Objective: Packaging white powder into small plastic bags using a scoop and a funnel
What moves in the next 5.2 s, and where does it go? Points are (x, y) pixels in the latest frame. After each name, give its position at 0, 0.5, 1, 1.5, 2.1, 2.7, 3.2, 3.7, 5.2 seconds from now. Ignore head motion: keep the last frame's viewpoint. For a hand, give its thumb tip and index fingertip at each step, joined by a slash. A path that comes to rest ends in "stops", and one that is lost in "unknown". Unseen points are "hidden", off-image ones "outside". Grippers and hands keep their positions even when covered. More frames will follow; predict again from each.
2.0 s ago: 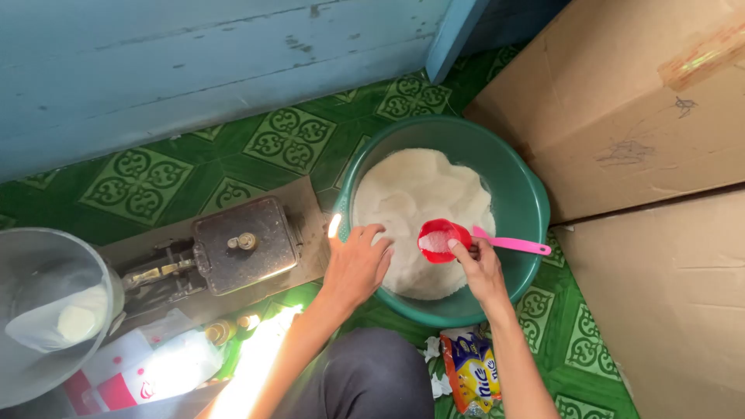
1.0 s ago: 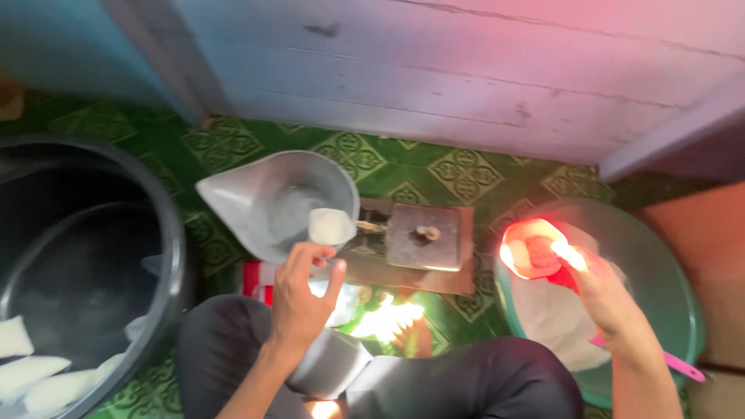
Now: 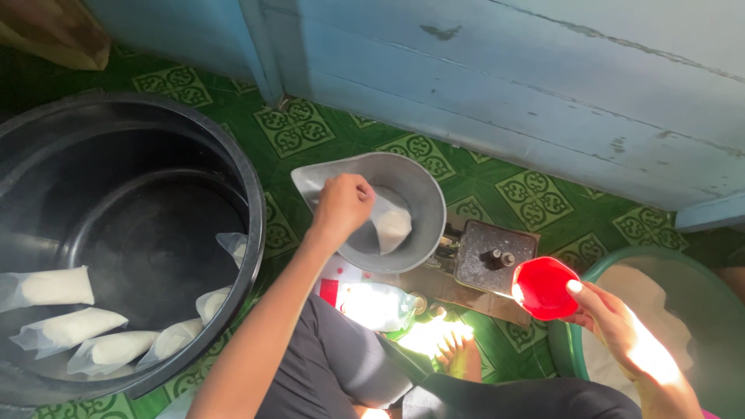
red plastic cup: (546, 289) (544, 288) (544, 289) (546, 292) (547, 294) (545, 295) (530, 290) (497, 247) (448, 217)
small clear plastic bag of white powder: (390, 225) (387, 222) (413, 236) (421, 239) (437, 243) (438, 238) (426, 237) (411, 243) (401, 238)
left hand: (358, 196)/(373, 203) (374, 199)/(376, 196) (394, 219)/(406, 213) (399, 225)/(411, 216) (420, 218)/(434, 231) (431, 235)/(439, 226) (414, 257)/(409, 258) (431, 355)/(436, 340) (402, 245)/(395, 253)
right hand: (574, 282)/(544, 287) (570, 283)/(543, 286) (570, 286)/(543, 292) (571, 288)/(543, 291) (573, 290)/(544, 295) (571, 291)/(546, 299) (553, 286)/(533, 290) (505, 252)/(513, 240) (434, 250)/(473, 197)

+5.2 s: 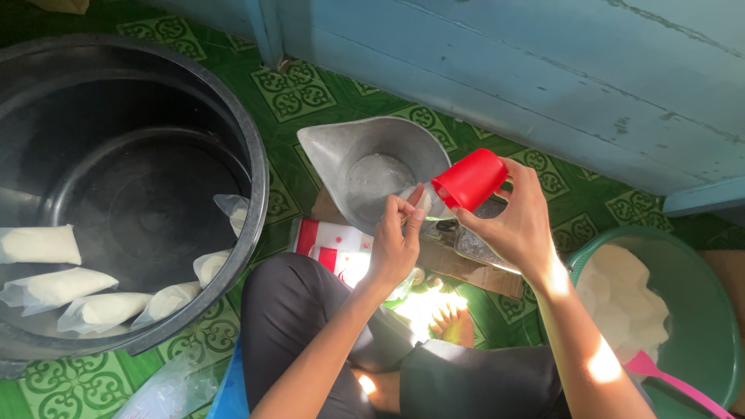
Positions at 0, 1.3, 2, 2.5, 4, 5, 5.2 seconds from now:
left hand: (421, 208)/(412, 217) (461, 357)/(459, 350) (454, 353)/(451, 356) stops
right hand: (455, 213)/(496, 162) (456, 213)/(496, 161) (454, 214)/(496, 161) (454, 214)/(492, 162) (450, 211)/(492, 164) (443, 216)/(481, 165) (446, 215)/(485, 165)

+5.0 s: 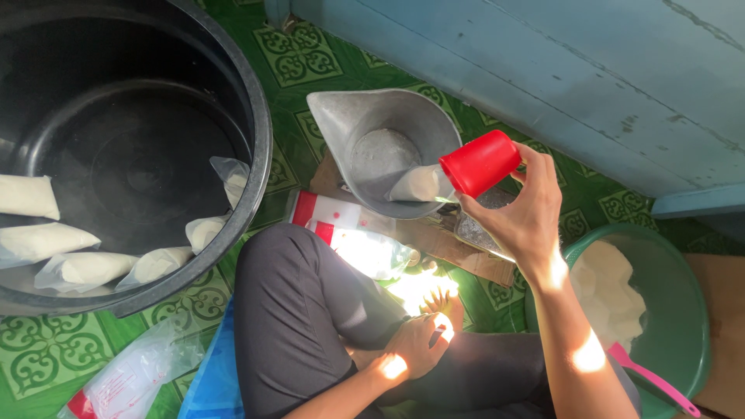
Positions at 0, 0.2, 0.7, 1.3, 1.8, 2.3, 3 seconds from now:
right hand: (462, 195)/(508, 146) (466, 194)/(512, 146) (467, 194)/(514, 146) (470, 194)/(518, 147) (469, 194)/(517, 147) (468, 196)/(515, 147) (487, 186)/(519, 154)

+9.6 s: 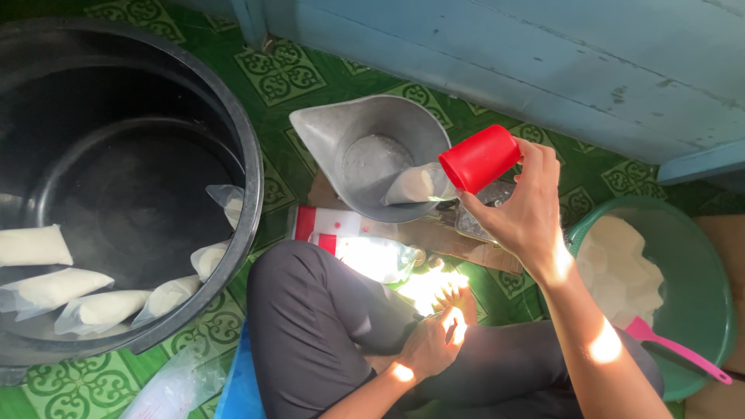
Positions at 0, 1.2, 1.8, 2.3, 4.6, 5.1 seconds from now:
red plastic cup: (480, 158) (470, 161) (467, 159) (479, 159) (611, 282) (608, 283)
right hand: (461, 194)/(508, 142) (454, 197)/(497, 142) (451, 196)/(495, 140) (467, 188)/(512, 144) (615, 283)/(636, 290) (666, 273)/(687, 269)

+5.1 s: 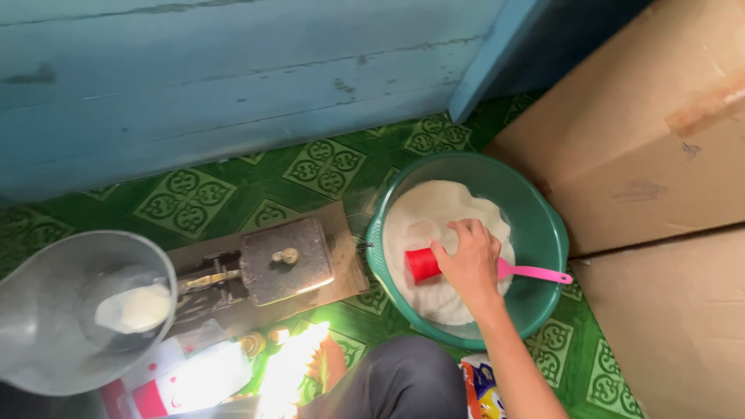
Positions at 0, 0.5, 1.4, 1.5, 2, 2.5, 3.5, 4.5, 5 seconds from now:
small clear plastic bag of white powder: (137, 308) (137, 308) (154, 307) (149, 309) (100, 352) outside outside (141, 307) (148, 301)
right hand: (432, 243)/(448, 227) (268, 295)/(300, 285) (121, 300)/(133, 290) (115, 302)/(126, 295) (27, 364)/(50, 352) outside outside (99, 306)/(109, 299) (104, 308)/(114, 291)

